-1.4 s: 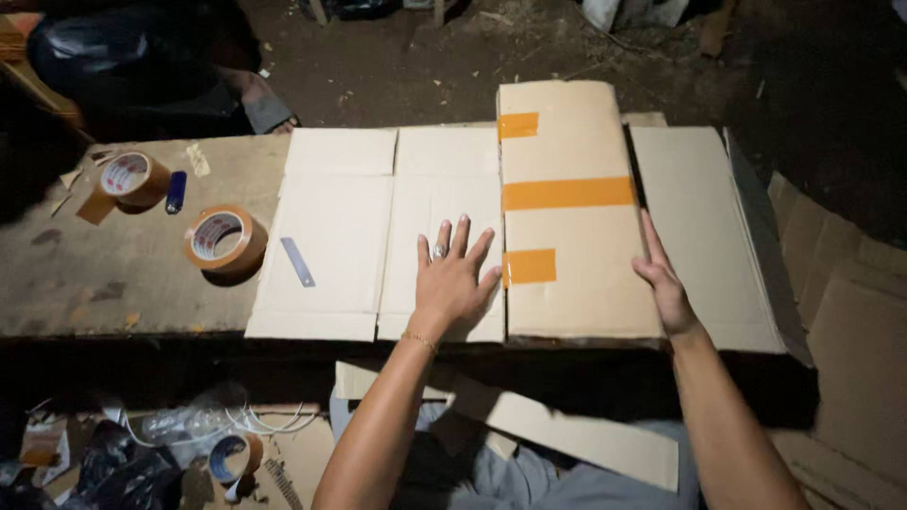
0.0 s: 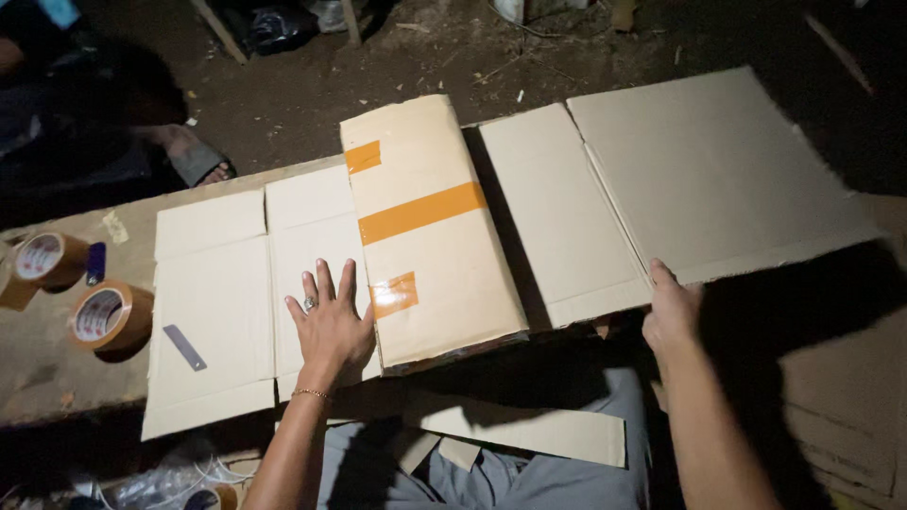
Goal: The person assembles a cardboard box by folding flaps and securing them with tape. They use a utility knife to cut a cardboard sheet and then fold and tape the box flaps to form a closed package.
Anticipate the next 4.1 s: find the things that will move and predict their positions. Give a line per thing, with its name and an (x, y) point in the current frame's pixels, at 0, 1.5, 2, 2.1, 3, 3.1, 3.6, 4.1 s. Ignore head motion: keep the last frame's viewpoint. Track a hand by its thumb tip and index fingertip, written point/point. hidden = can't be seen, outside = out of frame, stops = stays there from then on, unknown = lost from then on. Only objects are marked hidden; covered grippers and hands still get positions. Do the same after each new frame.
cardboard box with orange tape: (425, 231) (497, 210) (576, 196) (576, 196) stops
large flattened cardboard sheet: (517, 234) (394, 259) stops
left hand: (378, 298)/(348, 261) (459, 251)/(431, 200) (538, 239)/(504, 200) (528, 237)/(504, 208) (316, 347)/(307, 326) (346, 325)/(323, 294) (343, 222)/(324, 194) (341, 221)/(323, 195)
right hand: (657, 263)/(677, 250) (632, 234)/(616, 221) (675, 224)/(631, 229) (660, 229)/(630, 229) (451, 331)/(463, 275) (437, 356)/(448, 296) (435, 408)/(444, 344) (376, 361)/(397, 305)

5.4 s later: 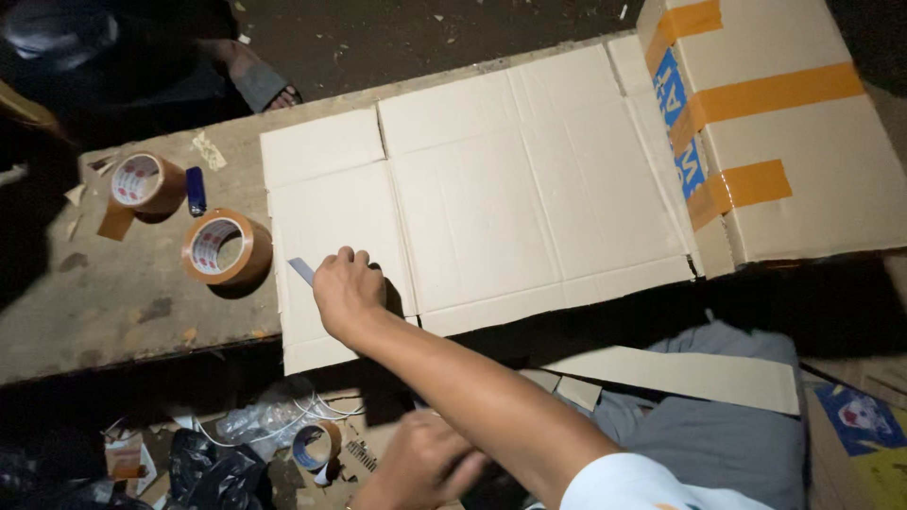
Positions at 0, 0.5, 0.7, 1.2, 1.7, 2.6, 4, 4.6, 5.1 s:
utility knife blade: (308, 275) (308, 287) (351, 271) (594, 153) (554, 166) (519, 138) (505, 104) (502, 97) (500, 84)
left hand: (482, 460)/(483, 441) (300, 451)/(293, 420) (204, 320)/(233, 318) (442, 180)/(436, 149) (472, 181)/(456, 135) (473, 180)/(461, 135) stops
right hand: (336, 290)/(343, 273) (334, 299)/(344, 275) (377, 292)/(375, 269) (591, 175)/(594, 156) (557, 182)/(560, 164) (525, 147)/(526, 133) (509, 121)/(510, 99) (508, 113)/(509, 92) (505, 100)/(505, 79)

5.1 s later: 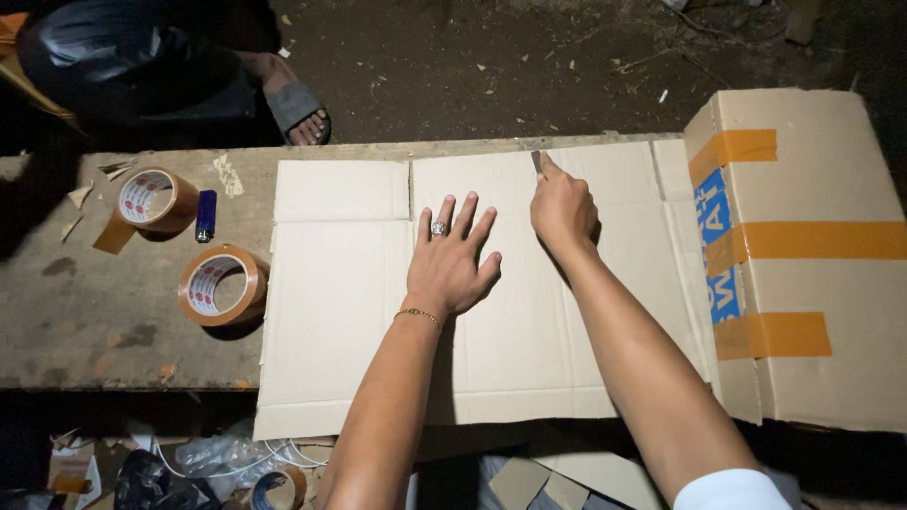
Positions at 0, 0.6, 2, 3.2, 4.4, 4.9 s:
right hand: (540, 178)/(544, 156) (554, 158)/(542, 150) (548, 154)/(543, 144) (553, 158)/(545, 147) (551, 162)/(547, 147) (552, 166)/(545, 155)

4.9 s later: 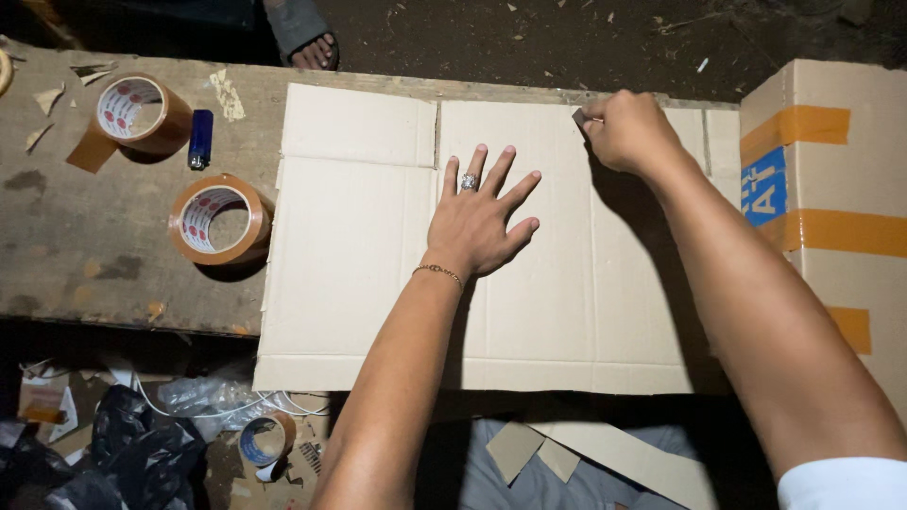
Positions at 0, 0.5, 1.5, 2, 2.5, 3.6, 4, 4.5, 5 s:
utility knife blade: (581, 120) (582, 119) (579, 118) (579, 124) (567, 114) (582, 136) (581, 148) (582, 163) (583, 177)
right hand: (591, 124)/(583, 111) (594, 120)/(588, 107) (593, 124)/(582, 108) (590, 133)/(581, 115) (587, 128)/(580, 122) (594, 140)/(583, 133) (594, 152)/(584, 142) (595, 170)/(580, 161) (595, 188)/(581, 177)

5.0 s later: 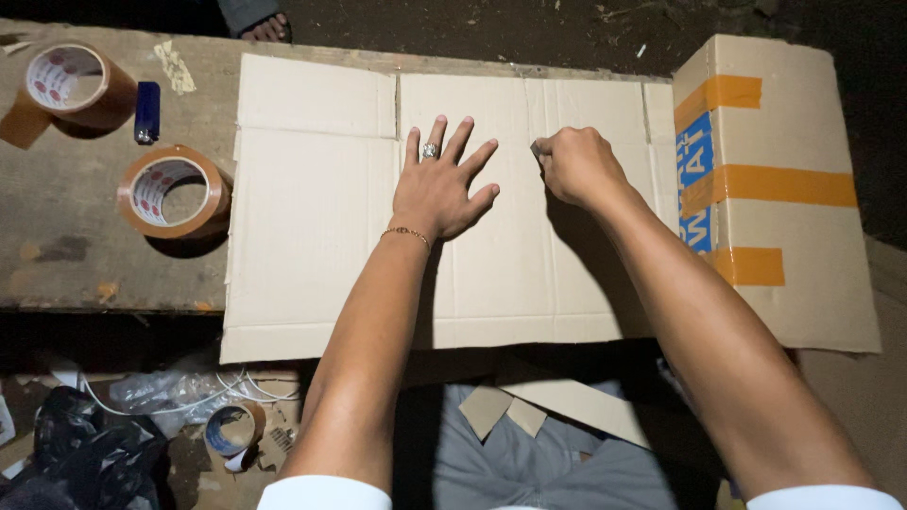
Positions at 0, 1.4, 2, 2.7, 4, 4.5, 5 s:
utility knife blade: (537, 149) (526, 175) (526, 173) (542, 209) (543, 273) (543, 307) (540, 332)
left hand: (495, 188)/(493, 140) (496, 207)/(486, 190) (503, 233)/(490, 178) stops
right hand: (548, 158)/(536, 149) (546, 190)/(531, 186) (546, 190)/(531, 183) (557, 214)/(539, 210) (555, 285)/(542, 269) (558, 322)/(545, 302) (551, 354)/(541, 331)

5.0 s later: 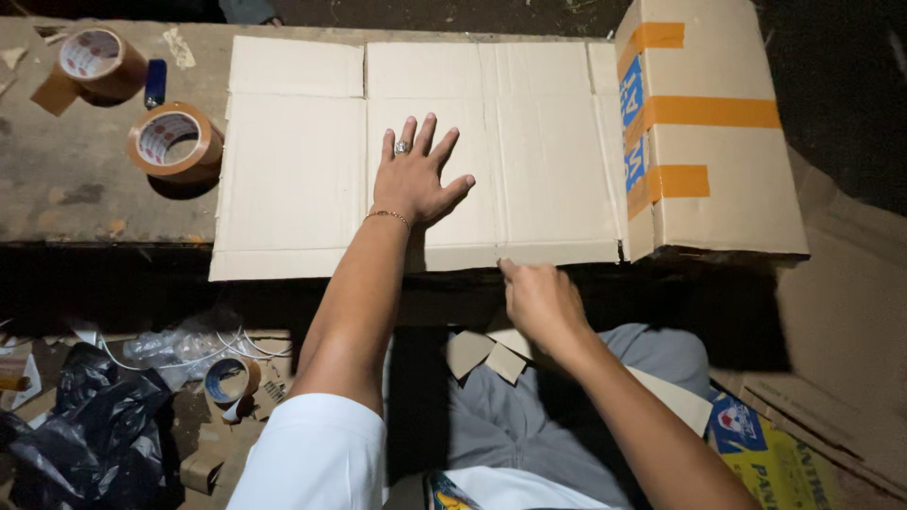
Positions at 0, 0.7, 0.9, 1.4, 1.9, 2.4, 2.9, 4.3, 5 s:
large flattened cardboard sheet: (496, 153) (496, 153) (496, 153) (496, 153) (496, 153) (496, 153) (496, 153) (481, 144) (590, 118)
utility knife blade: (503, 265) (513, 158) (496, 100) (485, 58) (520, 340) (569, 159) (605, 158) stops
left hand: (470, 181)/(453, 130) (465, 176)/(436, 124) (466, 177)/(436, 125) (466, 176)/(437, 125) (461, 171)/(437, 124) (439, 165)/(431, 136) (435, 165)/(428, 139) (417, 236)/(417, 225) (528, 250)/(566, 167)
right hand: (512, 280)/(504, 264) (516, 172)/(520, 147) (499, 117)/(503, 93) (491, 72)/(490, 52) (538, 353)/(516, 318) (571, 181)/(576, 171) (496, 187)/(496, 159) (501, 186)/(491, 155) (513, 201)/(512, 168)

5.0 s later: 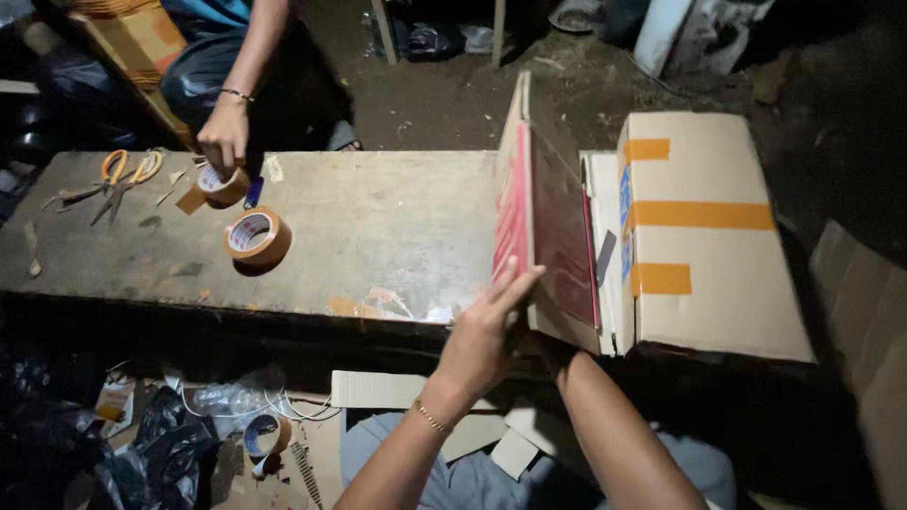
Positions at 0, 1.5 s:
large flattened cardboard sheet: (550, 227) (496, 251)
left hand: (510, 340)/(534, 266) (341, 336)/(363, 346)
right hand: (523, 293)/(523, 263) (505, 376)/(508, 330)

